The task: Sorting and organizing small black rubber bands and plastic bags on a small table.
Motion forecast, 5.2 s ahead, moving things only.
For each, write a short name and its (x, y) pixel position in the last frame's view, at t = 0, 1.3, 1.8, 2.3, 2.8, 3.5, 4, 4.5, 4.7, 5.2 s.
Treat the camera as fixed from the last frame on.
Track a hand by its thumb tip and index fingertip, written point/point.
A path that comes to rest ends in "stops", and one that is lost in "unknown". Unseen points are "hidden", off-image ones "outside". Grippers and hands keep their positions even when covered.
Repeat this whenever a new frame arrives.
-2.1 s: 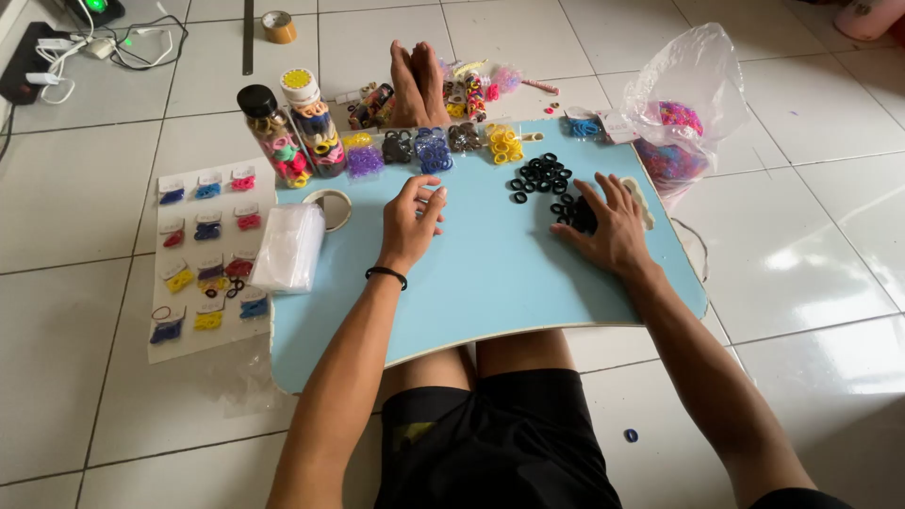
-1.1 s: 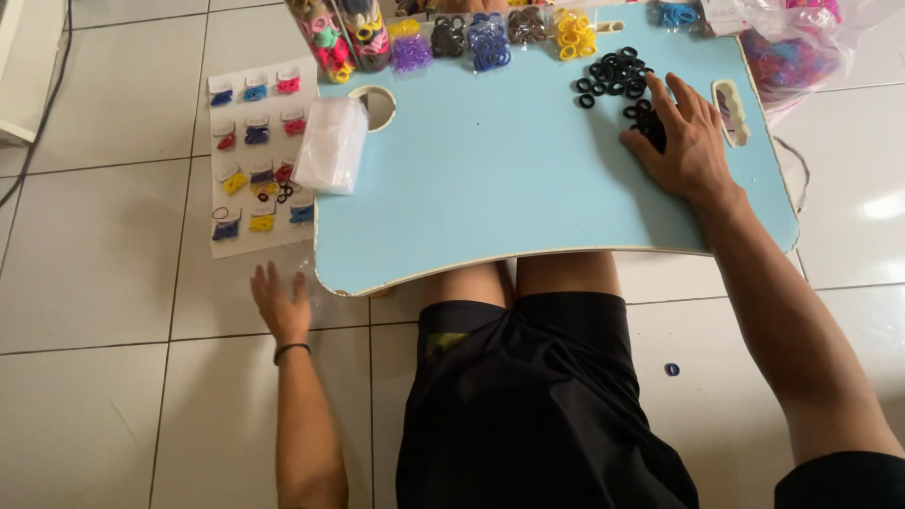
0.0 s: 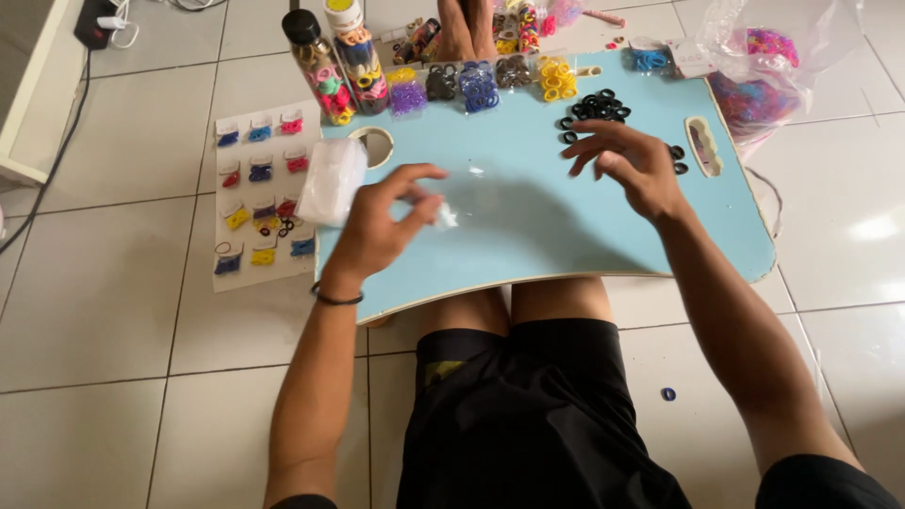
small clear plastic bag: (458, 198) (546, 133) (536, 132) (539, 137) (536, 145) (539, 147) (518, 137) (525, 142) (527, 138) (526, 134)
small black rubber band: (568, 137) (568, 137) (568, 137) (568, 137) (568, 137) (568, 137) (569, 132) (537, 140) (526, 138) (513, 154)
left hand: (439, 203)/(446, 174) (535, 138)/(533, 130) (524, 136)/(523, 132) (528, 154)/(535, 134) (525, 174)/(541, 129) (521, 183)/(523, 162) (510, 157)/(500, 137) (515, 159)/(519, 136) (514, 158)/(515, 135) (503, 158)/(506, 134)
right hand: (601, 162)/(575, 128) (544, 129)/(544, 129) (547, 135)/(559, 112) (534, 149)/(528, 140) (534, 170)/(519, 156) (526, 179)/(512, 170) (568, 138)/(577, 118) (536, 139)/(540, 143) (537, 132)/(538, 165) (543, 150)/(544, 133)

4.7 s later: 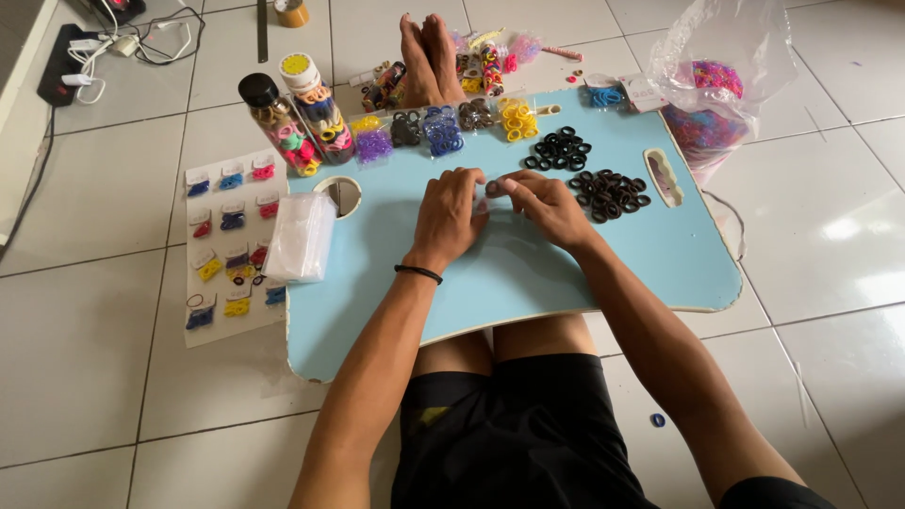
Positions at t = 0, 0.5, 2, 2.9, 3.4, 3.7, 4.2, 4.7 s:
small black rubber band: (492, 188) (482, 200) (472, 182) (491, 197) (485, 200) (490, 196) (494, 190) (486, 201)
left hand: (484, 204)/(482, 184) (473, 205)/(473, 182) (487, 192)/(457, 142) (481, 200)/(475, 183) stops
right hand: (501, 183)/(506, 213) (510, 196)/(510, 180) (502, 192)/(491, 186) (501, 206)/(496, 189) (496, 214)/(483, 201) (497, 210)/(493, 198) (498, 207)/(494, 189) (496, 215)/(486, 202)

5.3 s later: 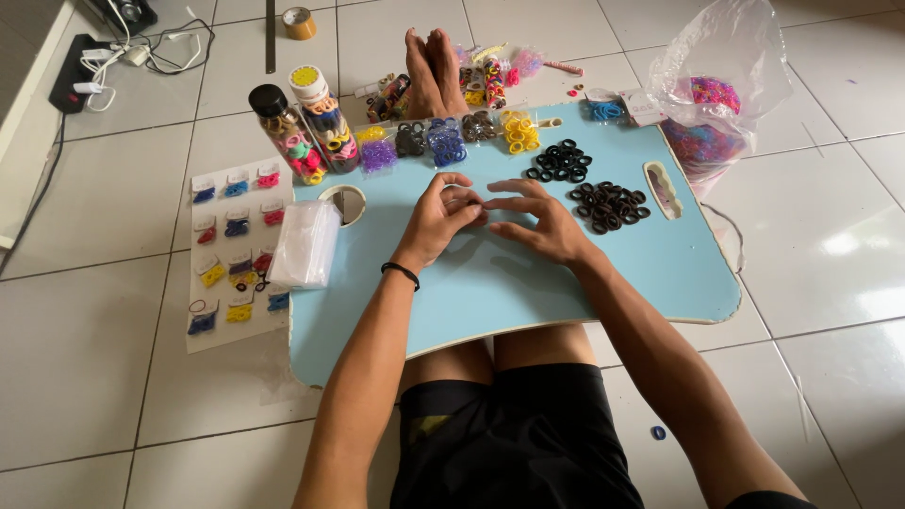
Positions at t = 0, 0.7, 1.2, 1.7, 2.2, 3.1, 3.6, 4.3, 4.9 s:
small clear plastic bag: (479, 204) (483, 203) (465, 187) (476, 196) (480, 196) (486, 198) (494, 199) stops
small black rubber band: (479, 208) (478, 207) (458, 182) (471, 190) (473, 190) (475, 196) stops
small black rubber band: hidden hidden hidden (545, 161) (545, 162) (487, 199) (494, 204) (490, 206) (482, 205)
left hand: (482, 210)/(472, 185) (480, 201)/(483, 193) (458, 181)/(449, 171) (472, 189)/(462, 180) (472, 190)/(464, 181) (477, 195)/(469, 184) (483, 203)/(473, 190) stops
right hand: (493, 229)/(486, 207) (503, 210)/(492, 201) (543, 187)/(543, 172) (543, 170)/(552, 152) (543, 174)/(552, 157) (499, 218)/(491, 193) (502, 207)/(496, 194) (499, 221)/(491, 197) (502, 221)/(491, 202)

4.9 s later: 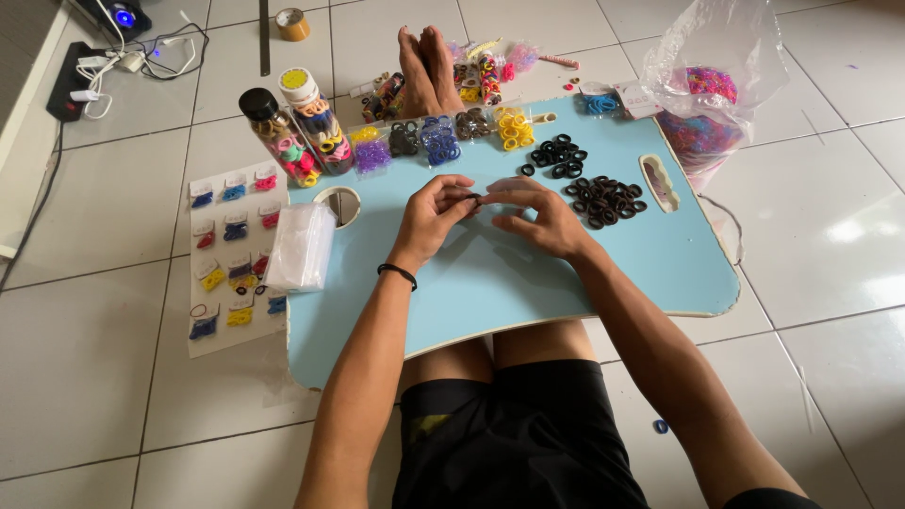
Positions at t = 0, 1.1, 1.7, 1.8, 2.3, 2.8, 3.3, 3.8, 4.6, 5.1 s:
small black rubber band: (526, 170) (525, 167) (528, 167) (522, 172) (483, 188) (479, 193) (481, 195) stops
right hand: (495, 219)/(484, 199) (530, 167)/(536, 149) (537, 166)/(544, 150) (528, 171)/(535, 155) (504, 197)/(498, 186) (492, 217)/(485, 195) (495, 210)/(491, 185) (489, 222)/(479, 195) stops

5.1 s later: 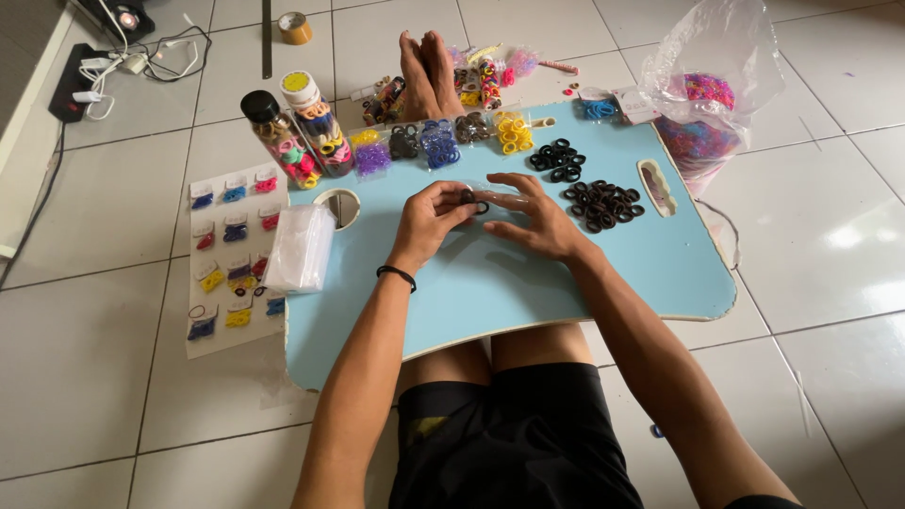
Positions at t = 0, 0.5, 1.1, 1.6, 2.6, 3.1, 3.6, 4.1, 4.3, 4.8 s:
small clear plastic bag: (488, 199) (482, 197) (484, 200) (480, 199) (461, 193) (472, 197) (477, 196) stops
small black rubber band: (468, 197) (466, 193) (469, 197) (464, 192) (448, 180) (460, 186) stops
small black rubber band: (470, 197) (470, 190) (474, 197) (467, 192) (450, 180) (462, 186) stops
small black rubber band: (481, 206) (472, 208) (476, 210) (476, 209) (460, 197) (468, 203) stops
small black rubber band: hidden hidden hidden hidden (556, 176) (516, 181) (478, 196) (480, 207) (482, 201) (476, 207)
left hand: (478, 207)/(469, 188) (475, 204)/(466, 187) (478, 207)/(470, 188) (477, 203)/(470, 188) (455, 181)/(455, 182) (467, 190)/(464, 185) stops
right hand: (486, 229)/(478, 195) (486, 227)/(478, 202) (485, 225)/(478, 189) (486, 223)/(479, 192) (558, 184)/(560, 178) (516, 182)/(523, 174) (496, 205)/(489, 191) (487, 222)/(481, 201) (492, 215)/(488, 191) (486, 224)/(478, 199)

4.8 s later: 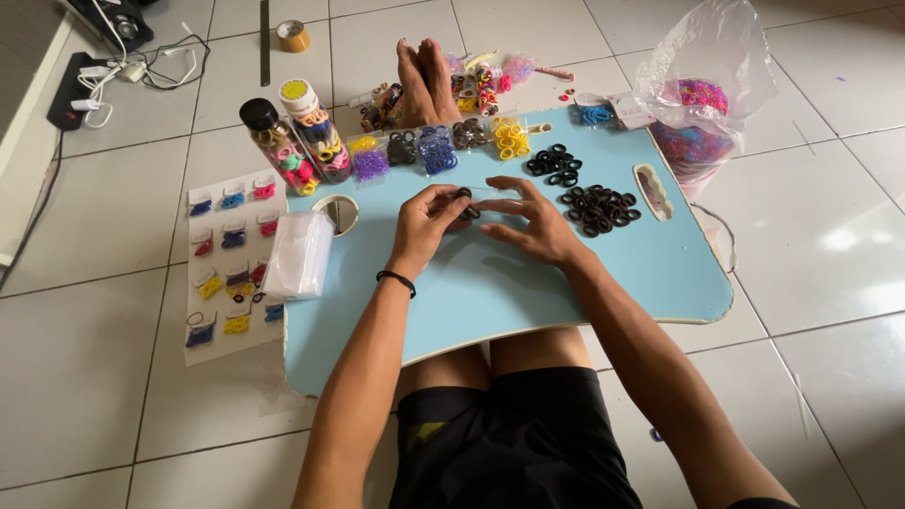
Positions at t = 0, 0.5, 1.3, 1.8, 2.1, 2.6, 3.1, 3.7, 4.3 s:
small black rubber band: (464, 195) (473, 197) (474, 202) stops
small black rubber band: (465, 195) (475, 199) (475, 202) stops
small black rubber band: (467, 212) (478, 213) (481, 219) stops
left hand: (469, 198)/(466, 191) (476, 210)/(472, 193) (479, 220)/(475, 196) stops
right hand: (484, 229)/(476, 204) (495, 213)/(495, 200) (494, 218)/(492, 207) stops

